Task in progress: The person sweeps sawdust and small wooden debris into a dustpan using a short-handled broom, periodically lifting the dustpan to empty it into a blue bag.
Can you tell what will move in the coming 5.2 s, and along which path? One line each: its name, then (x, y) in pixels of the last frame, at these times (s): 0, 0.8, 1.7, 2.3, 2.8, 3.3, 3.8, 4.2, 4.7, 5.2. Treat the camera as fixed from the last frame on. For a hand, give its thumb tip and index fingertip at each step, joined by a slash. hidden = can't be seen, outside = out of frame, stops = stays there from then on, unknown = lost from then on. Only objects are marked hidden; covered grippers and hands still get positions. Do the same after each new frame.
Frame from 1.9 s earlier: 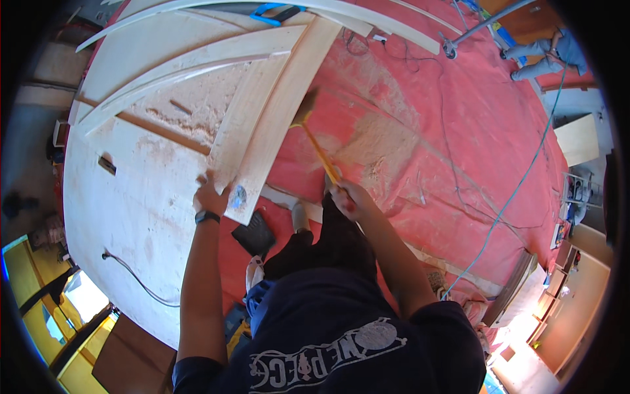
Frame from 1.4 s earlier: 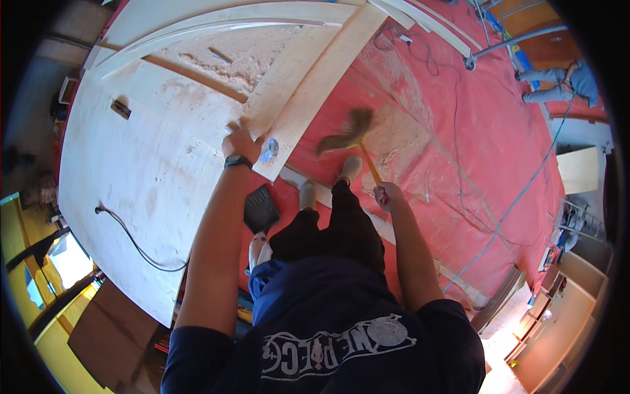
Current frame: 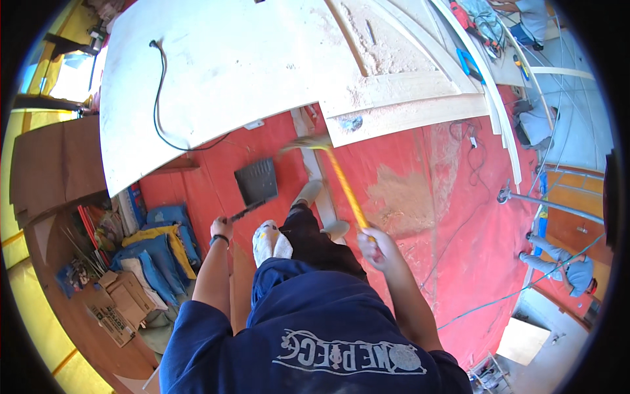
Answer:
grass broom with orange handle: (337, 169) (393, 206) (401, 219) (377, 246) (405, 278) (391, 278) (415, 187) (402, 134) (419, 210) (454, 215)
black long-handled dustpan: (257, 187) (244, 192) (277, 156) (295, 161) (282, 173) (290, 169) (333, 151) (314, 151) (325, 150) (365, 160)
left hand: (229, 218)/(226, 219) (215, 215)/(213, 217) (221, 158)/(217, 159) (242, 145)/(236, 145) (233, 166)/(227, 168) (237, 165)/(232, 165) (286, 150)/(280, 147) (268, 151)/(260, 151) (283, 154)/(275, 154) (321, 171)/(315, 168)
right hand: (367, 230)/(365, 226) (380, 229)/(382, 229) (373, 252)/(377, 251) (347, 280)/(351, 277) (361, 318)/(368, 313) (356, 298)/(362, 297) (386, 237)/(387, 230) (393, 152)/(393, 153) (406, 249)/(407, 249) (437, 252)/(437, 251)

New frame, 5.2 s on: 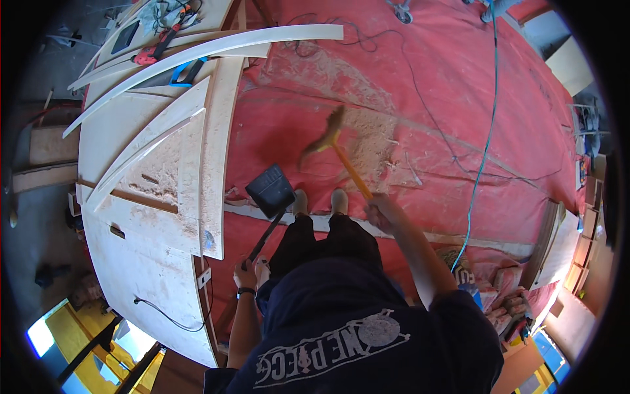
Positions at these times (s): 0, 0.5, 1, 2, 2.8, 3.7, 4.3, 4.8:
grass broom with orange handle: (342, 156) (369, 150) (389, 164) (301, 65) (286, 46) (374, 68) (304, 39) (368, 69)
black long-handled dustpan: (271, 195) (276, 191) (261, 171) (266, 125) (269, 113) (276, 82) (272, 116) (271, 122)
left hand: (248, 259)/(246, 259) (241, 246)/(237, 245) (234, 220)/(232, 221) (252, 167)/(250, 169) (259, 152)/(254, 157) (256, 142)/(253, 148) (252, 152)/(249, 159) (251, 159)/(248, 166)
right hand: (369, 201)/(369, 199) (390, 181)/(391, 183) (400, 203)/(401, 203) (336, 96)/(336, 95) (334, 58)/(333, 59) (415, 91)/(421, 101) (340, 51)/(346, 57) (410, 96)/(415, 104)

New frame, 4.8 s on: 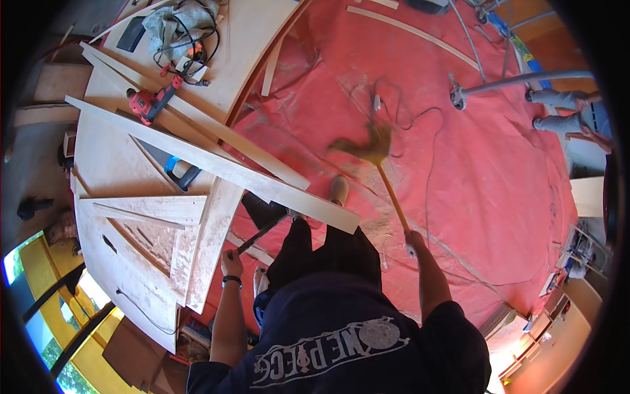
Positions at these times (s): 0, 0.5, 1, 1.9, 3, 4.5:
grass broom with orange handle: (383, 175) (397, 166) (392, 159) (422, 137) (394, 193) (366, 160)
black long-handled dustpan: (264, 211) (269, 196) (270, 210) (272, 203) (270, 208) (269, 213)
black extension cord with white socket: (377, 102) (387, 122) (385, 121) (414, 90) stops
right hand: (404, 227)/(405, 234) (416, 225)/(412, 231) (407, 190)/(407, 196) (421, 191)/(420, 197) (414, 242)/(415, 240) (396, 219)/(396, 209)

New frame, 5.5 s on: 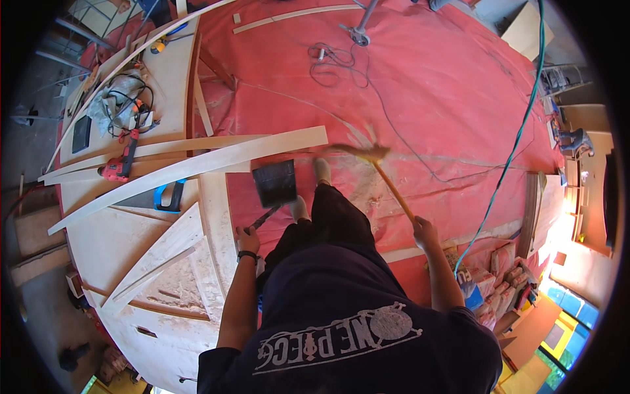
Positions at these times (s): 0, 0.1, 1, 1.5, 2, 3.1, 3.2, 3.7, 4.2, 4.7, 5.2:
grass broom with orange handle: (381, 172) (372, 152) (398, 196) (339, 100) (389, 170) (392, 217) (403, 227) (438, 241) (459, 243) (425, 234) (455, 231)
black long-handled dustpan: (275, 186) (275, 191) (270, 185) (277, 165) (272, 185) (278, 183) (286, 188) (302, 222) (320, 246) (334, 276) (336, 270)
left hand: (252, 226)/(246, 228) (252, 227)/(245, 229) (248, 218)/(243, 221) (248, 212)/(242, 215) (252, 222)/(246, 226) (247, 216)/(239, 217) (250, 226)/(243, 223) (254, 252)/(248, 250) (283, 302)/(275, 301) (290, 335)/(284, 335) (296, 336)/(290, 336)
right hand: (414, 221)/(416, 216) (405, 208)/(407, 202) (427, 229)/(427, 228) (370, 141)/(368, 134) (416, 205)/(417, 206) (409, 251)/(406, 247) (412, 272)/(412, 268) (423, 281)/(423, 277) (439, 254)/(439, 254) (400, 267)/(398, 264) (433, 258)/(434, 256)

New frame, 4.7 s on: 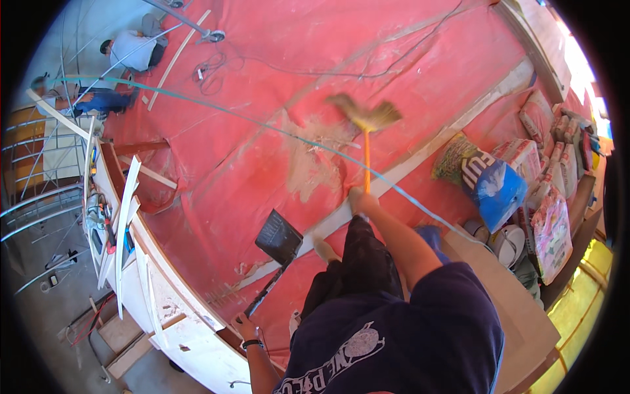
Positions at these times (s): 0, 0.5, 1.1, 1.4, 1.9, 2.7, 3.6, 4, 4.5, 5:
grass broom with orange handle: (366, 141) (404, 113) (389, 104) (367, 132) (415, 106) (348, 160) (338, 196) (301, 142) (305, 154) (343, 184)
black long-handled dustpan: (279, 241) (278, 234) (284, 249) (289, 236) (275, 235) (281, 255) (250, 265) (257, 268) (263, 277) (264, 257)
left hand: (240, 312)/(242, 313) (250, 312)/(251, 314) (256, 322)/(256, 325) (255, 316)/(255, 317) (256, 322)/(257, 323) (256, 319)/(255, 321) (239, 314)/(237, 314) (254, 314)/(253, 315) (260, 329)/(259, 331) (244, 289)/(240, 289)
right hand: (354, 198)/(356, 194) (396, 164)/(401, 160) (386, 143)/(391, 141) (396, 181)/(395, 170) (402, 144)/(406, 143) (375, 204)/(377, 197) (363, 229)/(363, 226) (339, 186)/(339, 168) (339, 183)/(336, 174) (382, 253)/(383, 254)

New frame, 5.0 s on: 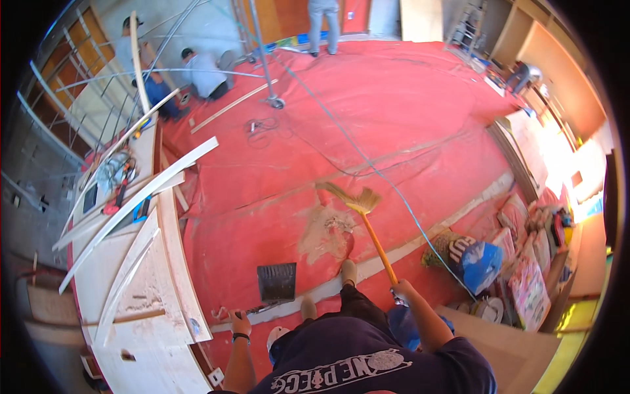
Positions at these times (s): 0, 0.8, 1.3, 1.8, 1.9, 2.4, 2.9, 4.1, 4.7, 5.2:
grass broom with orange handle: (369, 227) (367, 264) (424, 240) (386, 258) (398, 264) (461, 331) (518, 254) (459, 199) (421, 186) (409, 227)
black long-handled dustpan: (277, 285) (285, 254) (301, 240) (316, 219) (317, 217) (326, 218) (331, 222) (352, 246) (353, 258) (321, 309)
left hand: (243, 311)/(238, 311) (211, 265)/(208, 263) (230, 237)/(226, 234) (251, 218)/(246, 215) (255, 214)/(251, 212) (282, 219)/(277, 216) (290, 216)/(285, 213) (309, 287)/(299, 298) (317, 328)/(311, 335) (321, 385)/(319, 389)
right hand: (392, 287)/(392, 289) (347, 300)/(351, 297) (403, 276)/(412, 271) (391, 313)/(391, 307) (401, 329)/(402, 322) outside (495, 334)/(500, 330) (467, 235)/(465, 233) (459, 226)/(452, 219) (434, 231)/(437, 232)

